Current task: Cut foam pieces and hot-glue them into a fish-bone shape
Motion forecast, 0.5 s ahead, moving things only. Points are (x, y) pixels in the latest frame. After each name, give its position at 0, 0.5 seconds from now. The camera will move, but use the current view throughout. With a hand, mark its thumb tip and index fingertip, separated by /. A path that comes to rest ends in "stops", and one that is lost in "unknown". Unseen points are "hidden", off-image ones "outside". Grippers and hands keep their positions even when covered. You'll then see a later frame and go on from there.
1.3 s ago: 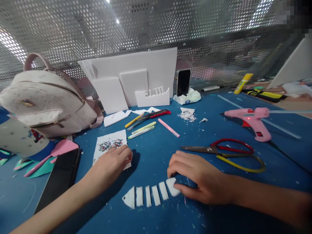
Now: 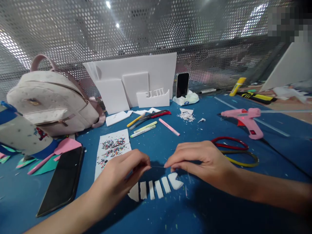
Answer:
thin clear fishing line: (157, 166) (155, 175)
left hand: (145, 164)/(147, 168) (128, 180)/(131, 182)
right hand: (173, 163)/(166, 169) (179, 173)/(180, 173)

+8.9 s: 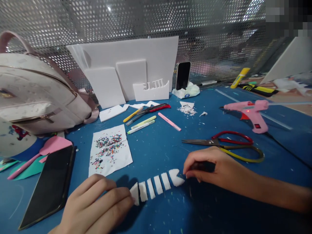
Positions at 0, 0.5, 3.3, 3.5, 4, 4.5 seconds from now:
thin clear fishing line: (160, 186) (157, 180) hidden hidden hidden hidden
left hand: (121, 202)/(131, 201) (122, 190)/(129, 192) unknown
right hand: (185, 175)/(187, 176) (189, 171)/(183, 174) (186, 173)/(179, 167) (168, 183)/(163, 184) (137, 186)/(132, 191) (133, 192)/(131, 195)

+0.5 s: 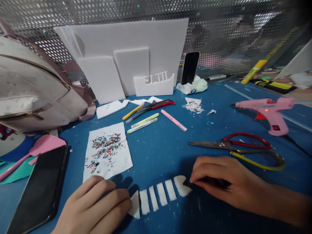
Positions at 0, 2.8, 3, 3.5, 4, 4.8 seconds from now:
right hand: (198, 181)/(192, 184) (195, 184)/(187, 177) (175, 199)/(170, 200) (138, 198)/(132, 205) (133, 205)/(131, 209) (135, 206)/(132, 209)

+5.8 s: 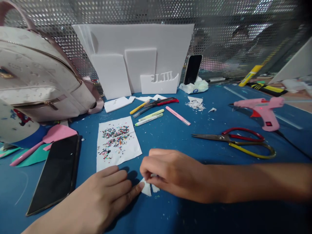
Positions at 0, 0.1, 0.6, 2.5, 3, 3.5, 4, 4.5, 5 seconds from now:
pink hot glue gun: (262, 108) (262, 108) (262, 108) (262, 108) (248, 120) (227, 138) (201, 161) (181, 164) (179, 164)
left hand: (126, 201)/(146, 186) (127, 202)/(147, 187) (126, 202)/(148, 185) (130, 204)/(146, 186) (130, 208)/(148, 184) (129, 203)/(145, 186) (129, 202)/(144, 188) (130, 200)/(143, 189) (131, 199)/(142, 188)
right hand: (150, 178)/(150, 182) (157, 173)/(153, 169) (190, 162)/(187, 168) unknown

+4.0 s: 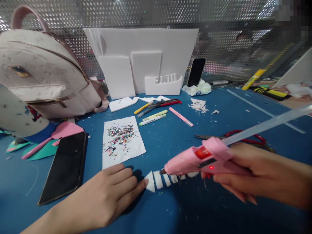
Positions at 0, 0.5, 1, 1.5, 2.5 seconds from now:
pink hot glue gun: (205, 159) (185, 162) (183, 162) stops
right hand: (212, 183)/(204, 182) (201, 195)/(196, 185) (194, 188)/(194, 187) (194, 188)/(187, 181) (192, 187)/(176, 174)

